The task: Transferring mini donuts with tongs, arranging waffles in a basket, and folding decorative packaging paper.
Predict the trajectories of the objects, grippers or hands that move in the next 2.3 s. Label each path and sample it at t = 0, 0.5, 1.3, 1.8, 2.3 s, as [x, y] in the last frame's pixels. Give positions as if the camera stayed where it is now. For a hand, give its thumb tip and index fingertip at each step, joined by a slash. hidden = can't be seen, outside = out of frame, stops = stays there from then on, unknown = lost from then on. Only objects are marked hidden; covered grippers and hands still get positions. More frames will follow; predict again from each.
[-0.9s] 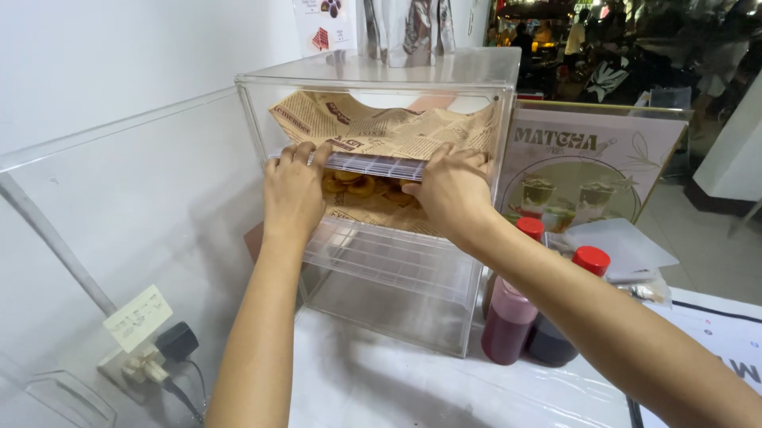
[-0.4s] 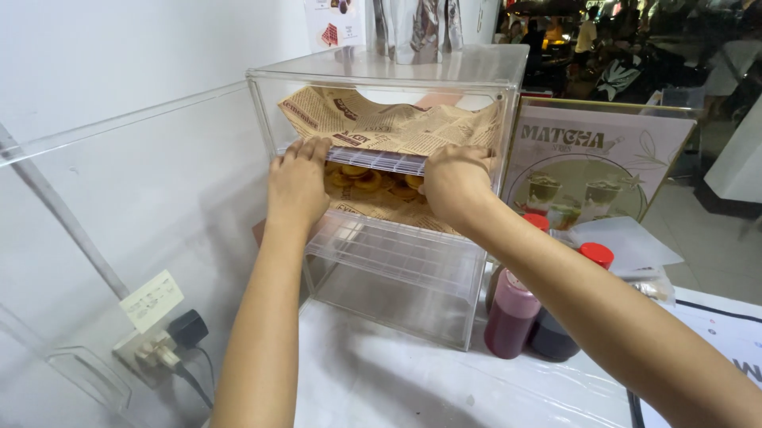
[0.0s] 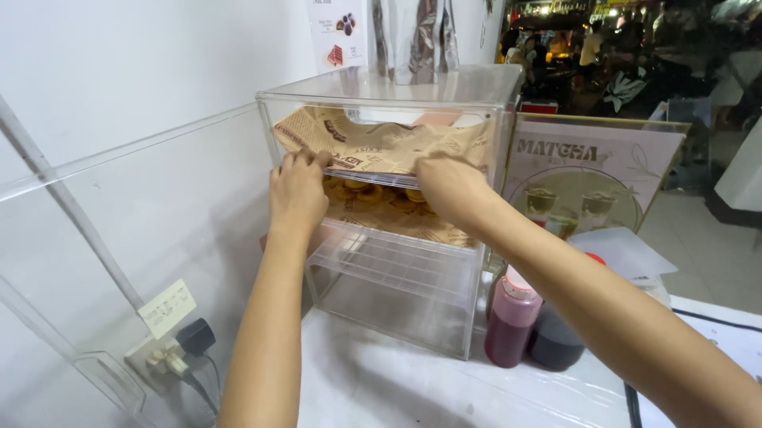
brown printed packaging paper: [381, 140] [380, 149] outside hidden outside
left hand: [311, 185]/[327, 158] [323, 165]/[333, 153] outside unknown
right hand: [436, 183]/[430, 180] [386, 167]/[377, 143] outside outside outside

